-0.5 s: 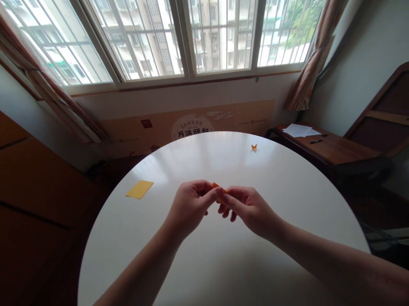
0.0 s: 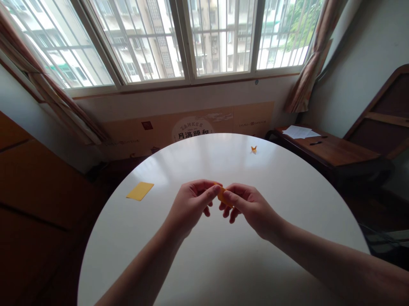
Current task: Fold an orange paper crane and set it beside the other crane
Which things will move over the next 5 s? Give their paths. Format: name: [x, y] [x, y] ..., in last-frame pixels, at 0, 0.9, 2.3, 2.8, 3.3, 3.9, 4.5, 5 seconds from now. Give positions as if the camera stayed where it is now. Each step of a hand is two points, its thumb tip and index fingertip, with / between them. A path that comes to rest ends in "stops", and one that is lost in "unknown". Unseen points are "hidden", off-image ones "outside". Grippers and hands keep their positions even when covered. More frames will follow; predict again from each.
partly folded orange paper: [222, 195] [222, 198] [229, 188] [229, 189] [230, 190] [224, 189] [227, 194] [224, 194]
left hand: [223, 187]/[224, 192] [223, 190]/[225, 190] [233, 197]/[232, 204] [230, 190]/[228, 197] [226, 192]/[224, 192] [222, 189]/[222, 190] [224, 191]/[222, 184] [221, 191]/[223, 184]
right hand: [223, 194]/[219, 202] [223, 199]/[219, 208] [228, 189]/[227, 195] [228, 187]/[225, 192] [227, 189]/[224, 193] [225, 190]/[218, 193] [228, 186]/[225, 184] [228, 188]/[224, 185]

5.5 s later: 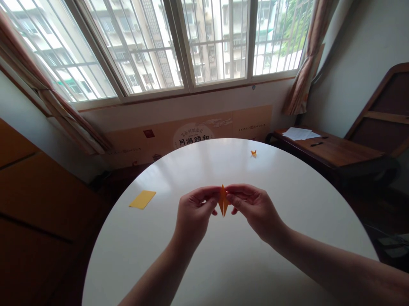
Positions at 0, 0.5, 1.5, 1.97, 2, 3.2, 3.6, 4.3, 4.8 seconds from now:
partly folded orange paper: [223, 201] [223, 203] [224, 204] [225, 205] [225, 205] [228, 209] [230, 207] [232, 205] [232, 202]
left hand: [220, 197]/[223, 190] [222, 198]/[224, 193] [226, 195]/[227, 196] [227, 197]/[226, 200] [227, 197]/[226, 200] [231, 199]/[229, 205] [235, 202]/[234, 209] stops
right hand: [226, 198]/[224, 192] [224, 200]/[223, 194] [225, 200]/[222, 194] [224, 199]/[222, 198] [224, 199]/[222, 199] [225, 200]/[224, 201] [228, 194]/[227, 199] [230, 191]/[229, 197] [231, 189]/[230, 194]

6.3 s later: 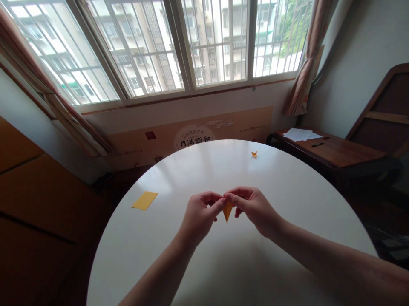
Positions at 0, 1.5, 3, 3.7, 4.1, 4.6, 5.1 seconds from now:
partly folded orange paper: [228, 208] [222, 201] [215, 197] [223, 203] [223, 204] [212, 195] [219, 201]
left hand: [230, 198]/[228, 204] [219, 191]/[219, 195] [213, 186]/[212, 191] [223, 197]/[225, 201] [221, 197]/[222, 201] [210, 186]/[209, 190] [217, 191]/[216, 196]
right hand: [225, 195]/[223, 199] [224, 200]/[224, 204] [227, 195]/[226, 207] [219, 210]/[222, 217] [223, 215]/[222, 219] [223, 219]/[224, 222] [222, 199]/[216, 207]

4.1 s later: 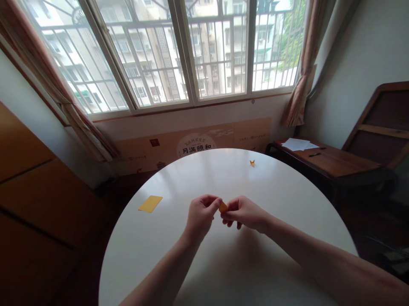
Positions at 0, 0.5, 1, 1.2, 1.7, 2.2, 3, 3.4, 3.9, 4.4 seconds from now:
partly folded orange paper: [222, 207] [213, 198] [219, 204] [222, 209] [221, 210] [222, 200] [223, 200] [227, 198] [225, 199] [225, 202]
left hand: [221, 200]/[222, 204] [211, 190]/[210, 194] [218, 195]/[217, 199] [220, 197]/[220, 203] [218, 196]/[222, 195] [222, 199]/[222, 202] [217, 201]/[221, 200] [221, 201]/[225, 198] [223, 200]/[224, 198] [225, 203]/[225, 203]
right hand: [223, 216]/[222, 220] [223, 221]/[223, 224] [221, 202]/[217, 209] [222, 201]/[215, 208] [222, 208]/[221, 211] [223, 201]/[225, 206] [218, 204]/[218, 207] [222, 200]/[220, 204] stops

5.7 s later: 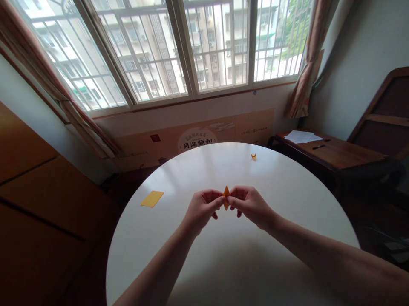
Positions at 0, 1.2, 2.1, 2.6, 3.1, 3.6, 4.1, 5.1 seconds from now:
left hand: [229, 197]/[229, 199] [228, 198]/[227, 202] [226, 198]/[226, 202] [223, 193]/[224, 201] [225, 196]/[224, 207] [222, 195]/[223, 208] [228, 198]/[227, 204] [223, 205]/[221, 207]

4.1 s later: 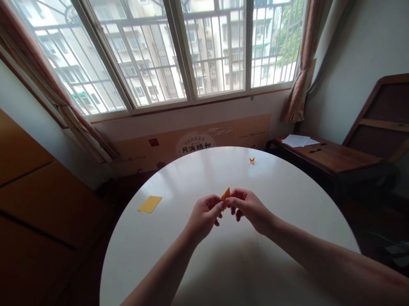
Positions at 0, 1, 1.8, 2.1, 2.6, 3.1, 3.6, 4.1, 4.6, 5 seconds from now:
left hand: [228, 202]/[227, 208] [223, 210]/[221, 211] [221, 210]/[220, 210] [223, 209]/[221, 210] [225, 204]/[226, 206] [222, 197]/[222, 202] [223, 197]/[223, 204] [224, 202]/[223, 210] [225, 200]/[224, 206] [224, 199]/[223, 207]
right hand: [225, 200]/[228, 204] [227, 199]/[229, 202] [226, 198]/[230, 201] [227, 196]/[229, 199] [226, 198]/[228, 201] [228, 192]/[227, 197] [225, 199]/[223, 203] [227, 202]/[226, 207] [226, 201]/[225, 196] [226, 204]/[225, 201]

